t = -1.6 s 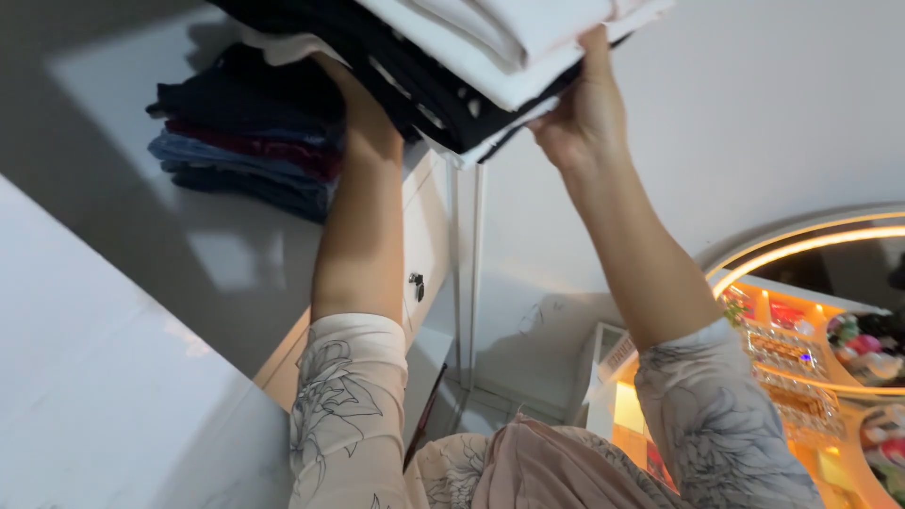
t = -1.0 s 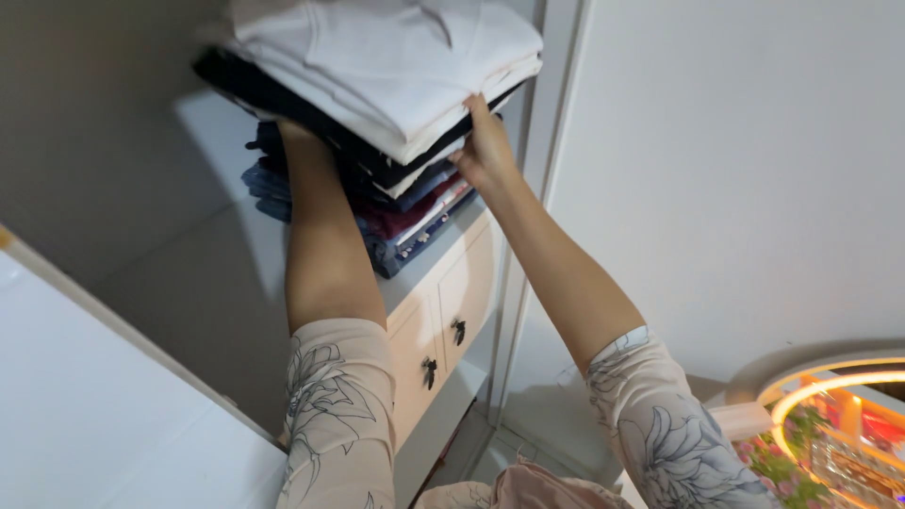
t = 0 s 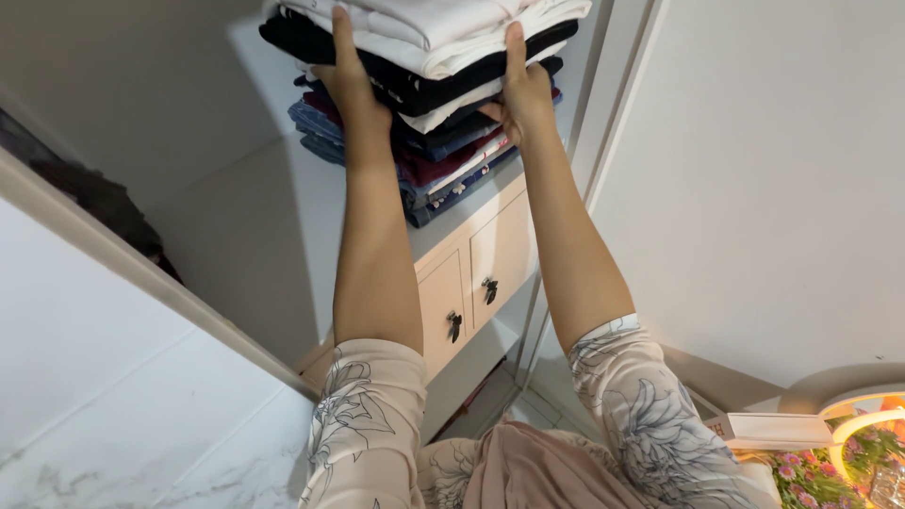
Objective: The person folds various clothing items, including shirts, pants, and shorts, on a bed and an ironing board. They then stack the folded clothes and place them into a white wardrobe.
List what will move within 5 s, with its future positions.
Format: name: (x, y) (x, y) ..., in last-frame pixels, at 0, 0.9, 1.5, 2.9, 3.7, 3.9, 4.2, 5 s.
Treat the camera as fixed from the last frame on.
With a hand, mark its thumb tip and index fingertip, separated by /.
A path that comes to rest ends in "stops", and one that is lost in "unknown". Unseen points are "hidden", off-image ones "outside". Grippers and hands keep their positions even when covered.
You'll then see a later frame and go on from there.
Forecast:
stack of folded white and black clothes: (424, 49) (448, 86) (444, 28) hidden hidden hidden hidden hidden
left hand: (341, 18)/(326, 32) (498, 149)/(455, 112) (524, 254)/(495, 218) (683, 453)/(655, 382) outside unknown
right hand: (516, 27)/(496, 60) (526, 98)/(562, 61) (550, 227)/(578, 192) outside unknown

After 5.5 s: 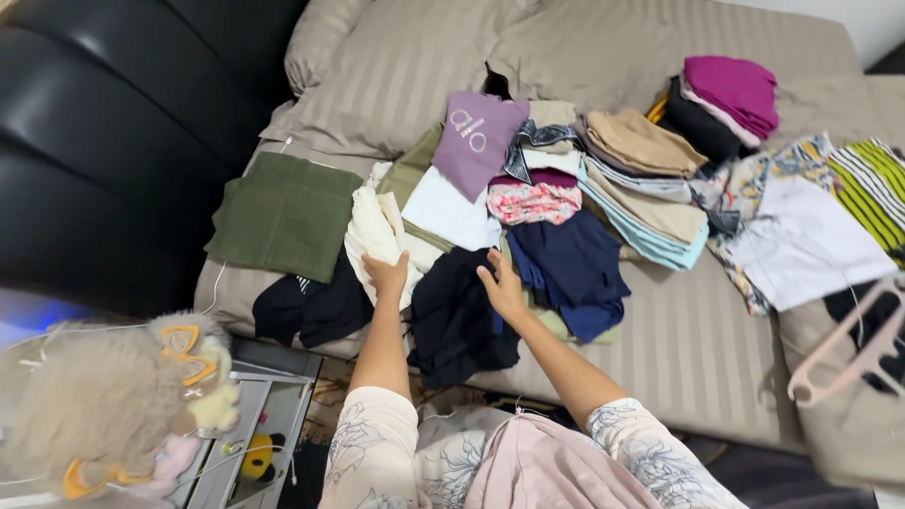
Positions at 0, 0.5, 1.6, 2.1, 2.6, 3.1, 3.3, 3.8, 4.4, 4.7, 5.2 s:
cream lace-trimmed garment: (382, 240) (384, 235) (543, 280) (644, 343) (714, 355) (722, 346) (721, 345) (716, 344) (711, 344) (718, 344) (742, 329)
left hand: (409, 254)/(360, 254) (387, 246)/(379, 243) (462, 311)/(466, 308) (548, 345)/(579, 345) (616, 354)/(596, 339) (680, 355)/(633, 333) (678, 353)/(641, 327) (643, 338)/(627, 321) (671, 338)/(647, 321) (660, 333)/(648, 308) (706, 313)/(710, 331)
right hand: (481, 269)/(493, 250) (463, 253)/(464, 245) (573, 280)/(580, 263) (681, 351)/(672, 332) (744, 386)/(753, 387) (683, 367)/(694, 361) (676, 369)/(680, 360) (740, 383)/(750, 391) (731, 382)/(736, 396) (738, 384)/(727, 391) (731, 353)/(736, 342)

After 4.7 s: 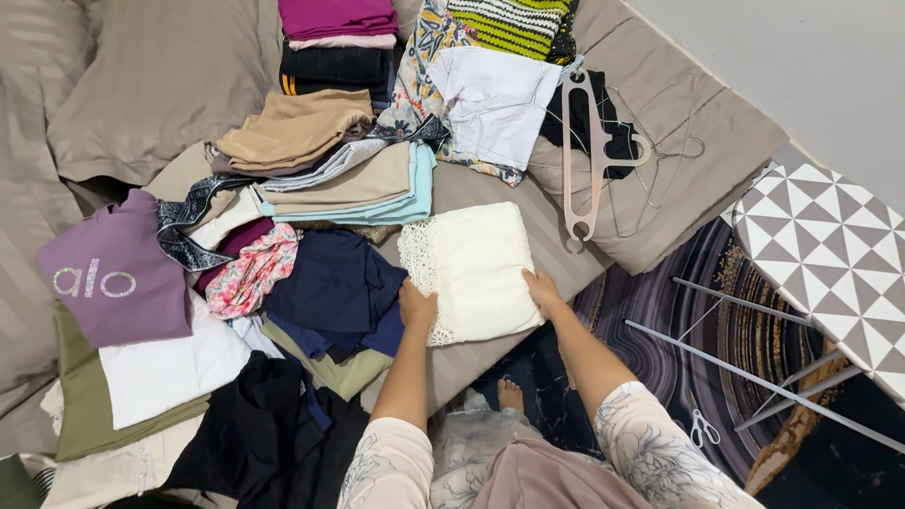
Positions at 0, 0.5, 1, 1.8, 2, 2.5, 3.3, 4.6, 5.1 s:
cream lace-trimmed garment: (471, 273) (461, 263) (460, 250) (457, 162) (453, 163) (448, 170) hidden hidden hidden
pink plastic hanger: (593, 154) (593, 154) (593, 154) (604, 140) (613, 137) (528, 112) (727, 84) (668, 118) (604, 30)
thin wire hanger: (649, 156) (649, 156) (649, 156) (649, 156) (649, 156) (649, 156) (649, 156) (642, 111) (669, 83)
left hand: (437, 293)/(413, 279) (438, 262)/(463, 261) (430, 248)/(465, 232) (438, 168)/(465, 149) (437, 166)/(461, 146) (425, 169)/(446, 146) unknown
right hand: (521, 270)/(524, 274) (486, 271)/(484, 253) (482, 311)/(489, 282) (600, 176)/(621, 168) (612, 163)/(623, 156) (558, 117)/(560, 116) (714, 116)/(729, 108) (663, 135)/(691, 117) (618, 74)/(635, 45)

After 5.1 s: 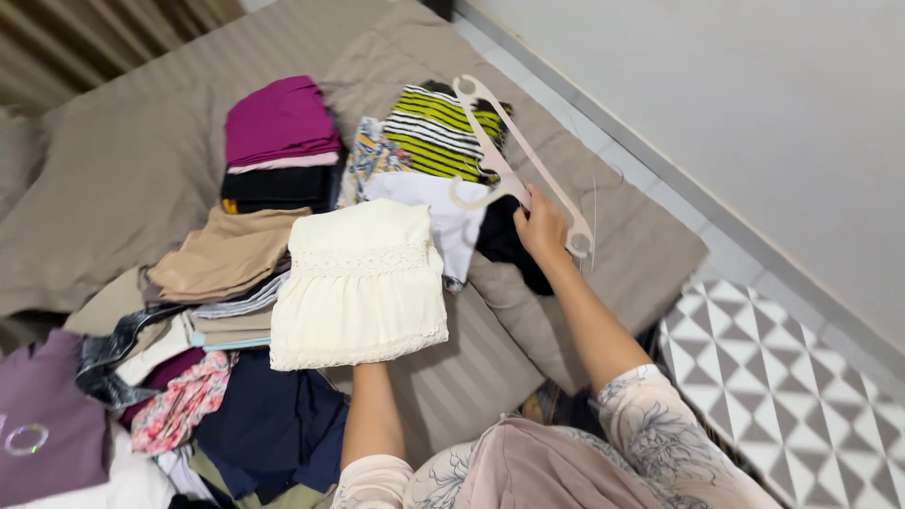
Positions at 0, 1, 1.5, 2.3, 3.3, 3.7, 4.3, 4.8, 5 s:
cream lace-trimmed garment: hidden (456, 246) (599, 222) (581, 260) (579, 254) (572, 255) (582, 255) (579, 255) (592, 267)
pink plastic hanger: (512, 164) (364, 107) stops
thin wire hanger: (577, 209) hidden hidden (409, 75) (409, 75) (409, 75) (409, 75) (409, 75) hidden
right hand: (518, 212)/(531, 188) (517, 259)/(506, 249) (634, 257)/(639, 248) (630, 252)/(643, 262) (626, 267)/(640, 275) (627, 280)/(633, 289) (611, 285)/(622, 289) (621, 290)/(659, 291) (612, 290)/(652, 288)

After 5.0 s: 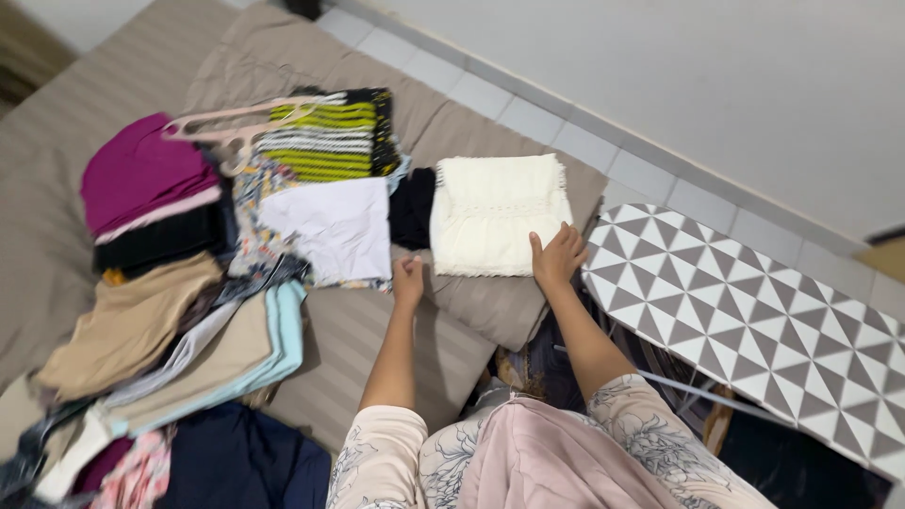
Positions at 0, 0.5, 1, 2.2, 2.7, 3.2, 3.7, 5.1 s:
left hand: (419, 256)/(409, 256) (309, 386)/(295, 380) outside outside outside outside outside outside
right hand: (531, 237)/(565, 225) (400, 308)/(421, 275) (250, 498)/(239, 453) outside outside outside outside outside

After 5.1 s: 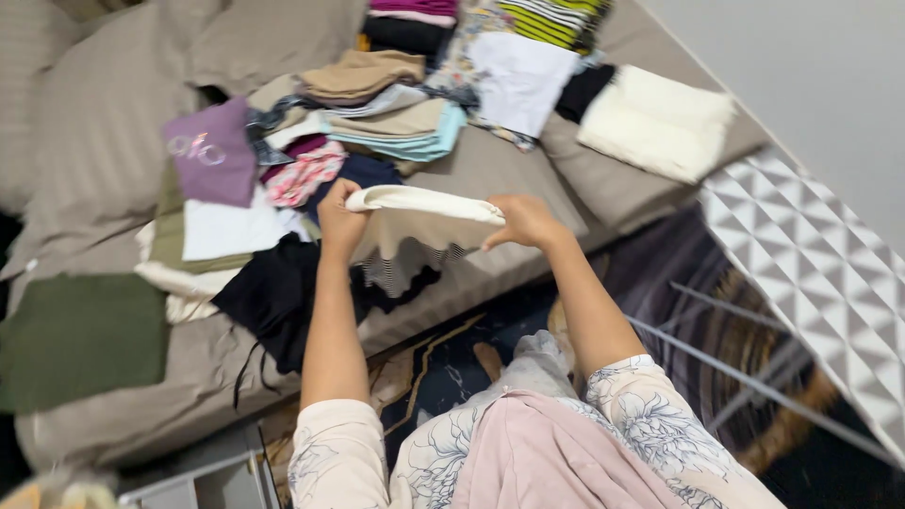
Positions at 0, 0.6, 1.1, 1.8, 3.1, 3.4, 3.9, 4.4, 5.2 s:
cream and black garment with striped band: (417, 238) (662, 253) outside outside outside outside outside outside outside
left hand: (381, 197)/(365, 194) (613, 165)/(604, 171) outside outside outside outside/(895, 168) (879, 212)/(867, 200) outside (820, 189)/(819, 171)
right hand: (492, 238)/(490, 215) (763, 279)/(782, 271) outside outside outside (875, 258)/(892, 259) (880, 230)/(876, 236) (836, 251)/(850, 257) outside

